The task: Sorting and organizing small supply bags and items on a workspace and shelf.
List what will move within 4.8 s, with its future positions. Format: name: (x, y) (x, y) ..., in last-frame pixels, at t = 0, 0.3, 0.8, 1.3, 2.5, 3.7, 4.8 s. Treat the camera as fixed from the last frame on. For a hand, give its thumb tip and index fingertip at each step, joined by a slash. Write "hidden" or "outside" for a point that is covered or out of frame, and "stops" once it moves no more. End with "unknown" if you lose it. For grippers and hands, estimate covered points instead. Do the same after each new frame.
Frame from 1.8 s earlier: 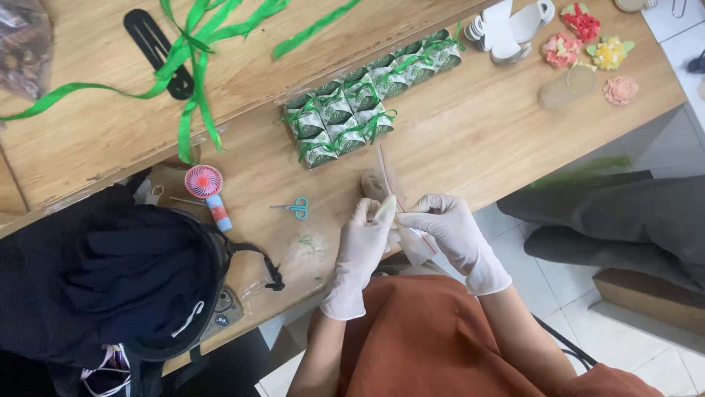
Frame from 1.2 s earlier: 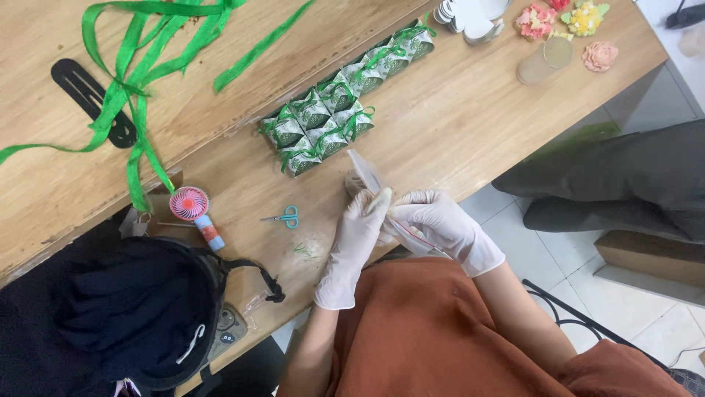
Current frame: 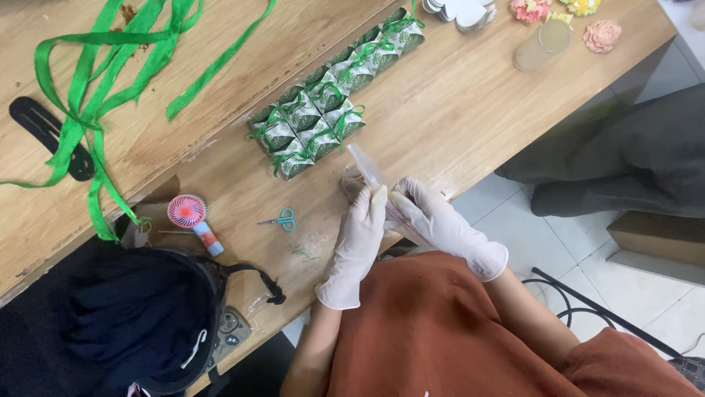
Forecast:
clear zip bag of dried citrus slices: (379, 192) (380, 186) (399, 199) (422, 191) (399, 201) (400, 201) (402, 186)
left hand: (381, 193)/(385, 188) (387, 190)/(394, 189) (390, 185)/(401, 195) (385, 202)/(378, 207) (386, 205)/(385, 210) (371, 218)/(395, 217) (349, 165)/(370, 166)
right hand: (395, 203)/(397, 210) (395, 202)/(403, 204) (407, 194)/(402, 213) (454, 177)/(452, 195) (422, 211)/(417, 209) (443, 225)/(420, 204) (425, 245)/(415, 211)

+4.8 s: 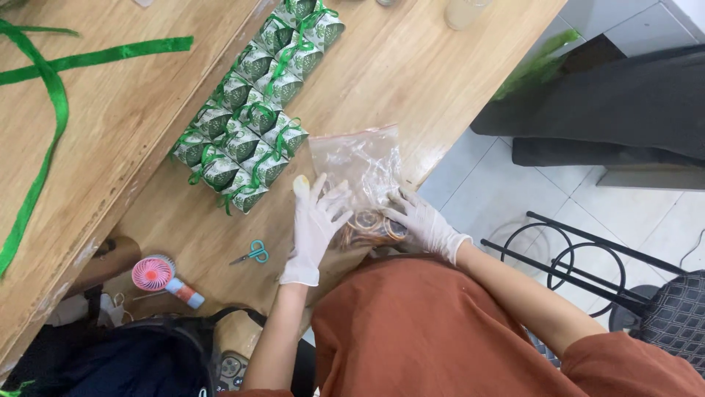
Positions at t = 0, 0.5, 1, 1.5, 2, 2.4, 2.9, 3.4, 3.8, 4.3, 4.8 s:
clear zip bag of dried citrus slices: (362, 190) (362, 187) (366, 183) (360, 182) (355, 182) (360, 184) (356, 175) (356, 162) (359, 165) (359, 172) (354, 170)
left hand: (298, 185)/(325, 175) (334, 169)/(334, 151) (365, 175)/(371, 164) (340, 148)/(343, 135) (327, 269)/(352, 209) (354, 245)/(350, 203) (352, 213)/(335, 181) (371, 205)/(361, 173) (363, 197)/(356, 162) (380, 211)/(355, 168) (388, 215)/(354, 160)
right hand: (400, 242)/(382, 212) (387, 202)/(388, 181) (385, 168)/(386, 175) (344, 260)/(351, 257) (400, 236)/(364, 211) (391, 244)/(371, 198) (381, 205)/(375, 174) (370, 197)/(364, 164) (366, 206)/(358, 153) (381, 206)/(355, 163) (360, 188)/(359, 159)

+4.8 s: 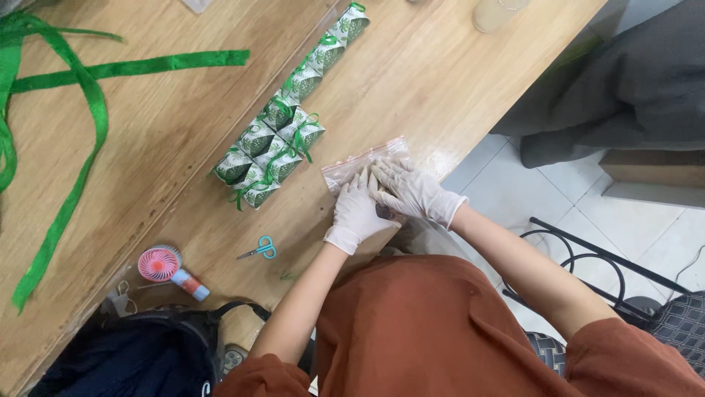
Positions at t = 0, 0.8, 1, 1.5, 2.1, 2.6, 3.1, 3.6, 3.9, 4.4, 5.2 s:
left hand: (402, 224)/(370, 166) (389, 210)/(377, 173) stops
right hand: (376, 195)/(376, 165) (379, 187)/(377, 152) (373, 186)/(375, 149) (379, 179)/(383, 144) (381, 174)/(386, 139) (382, 168)/(391, 136) (379, 166)/(379, 140) (370, 173)/(367, 147) (367, 178)/(363, 156) (364, 174)/(364, 149) (365, 171)/(366, 144)

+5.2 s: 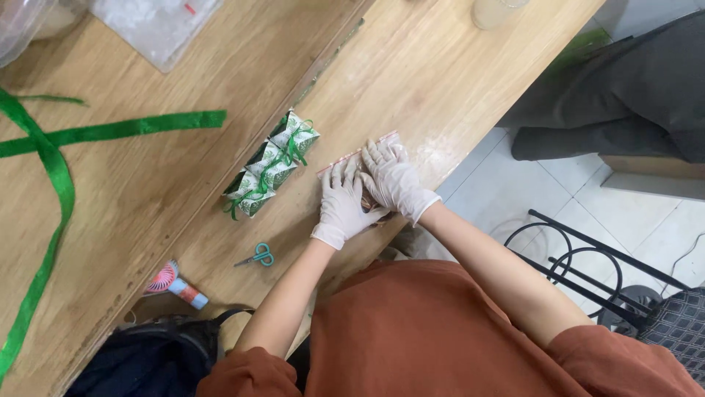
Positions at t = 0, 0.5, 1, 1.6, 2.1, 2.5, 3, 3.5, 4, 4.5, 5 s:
clear zip bag of dried citrus slices: (368, 180) (368, 172) (377, 185) (376, 195) (382, 191) stops
left hand: (388, 213)/(357, 165) (389, 213)/(358, 166) (363, 175)/(348, 160) (338, 184)/(337, 181) (365, 168)/(359, 162) (369, 162)/(365, 157) (371, 160)/(366, 158) (377, 157)/(371, 157) (376, 159)/(365, 158) (367, 168)/(362, 166) (351, 173)/(359, 170)
right hand: (362, 175)/(364, 146) (365, 176)/(364, 150) (381, 142)/(394, 121) (386, 163)/(384, 157) (386, 159)/(382, 155) (382, 154)/(377, 154) (379, 154)/(377, 155) (383, 149)/(380, 157) (384, 144)/(380, 152) (386, 142)/(379, 154) (388, 137)/(382, 147)

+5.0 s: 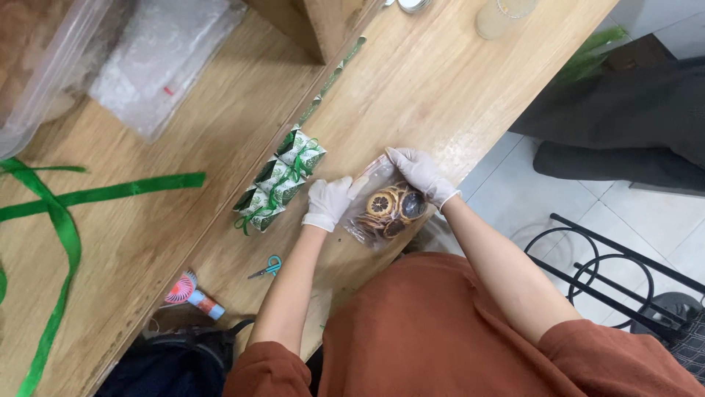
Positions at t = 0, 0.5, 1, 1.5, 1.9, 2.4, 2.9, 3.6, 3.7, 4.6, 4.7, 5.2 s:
clear zip bag of dried citrus slices: (384, 203) (385, 208) (385, 206) (380, 212) (363, 217) (362, 223) (347, 228) (381, 232) (385, 231) (393, 247) (390, 246) (393, 251)
left hand: (354, 187)/(361, 183) (352, 194)/(349, 194) (366, 197)/(346, 191) (360, 200)/(355, 203) (338, 233)/(340, 243) outside outside (355, 246)/(349, 237) (355, 242)/(351, 230) (358, 243)/(368, 228) (359, 242)/(370, 226) (393, 254)/(390, 241)
right hand: (388, 151)/(382, 161) (390, 155)/(387, 169) (439, 160)/(444, 156) (419, 219)/(444, 200) (389, 231)/(398, 197) (387, 257)/(373, 222) (371, 243)/(353, 225) (393, 275)/(371, 245) (393, 275)/(371, 246) (385, 239)/(379, 239) (385, 235)/(379, 236) (390, 231)/(378, 224)

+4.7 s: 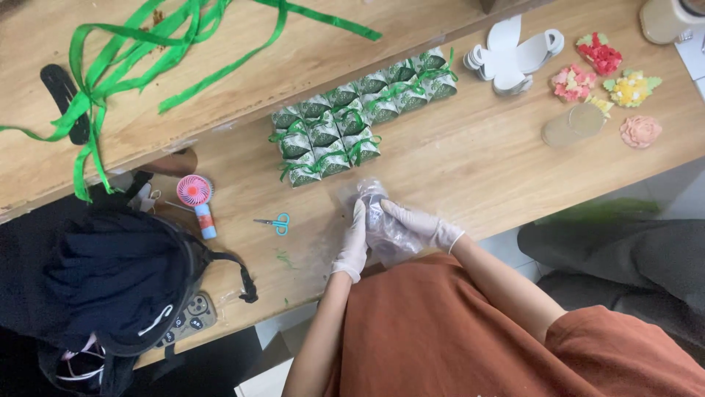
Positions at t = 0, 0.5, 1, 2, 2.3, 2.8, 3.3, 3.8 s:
clear zip bag of dried citrus slices: (381, 222) (383, 225) (412, 239) (386, 279) (350, 294) (263, 347) (223, 353) (224, 353)
left hand: (360, 202)/(372, 200) (382, 226)/(385, 217) (417, 231)/(411, 221) (374, 264)/(383, 254) (336, 279)/(355, 266) (247, 331)/(300, 316) (208, 336)/(251, 320) (230, 321)/(255, 281)
right hand: (384, 207)/(376, 211) (390, 206)/(381, 199) (395, 201)/(390, 206) (385, 215)/(378, 224) (353, 220)/(357, 227) (284, 282)/(284, 276) (217, 293)/(221, 292) (201, 303)/(202, 296)

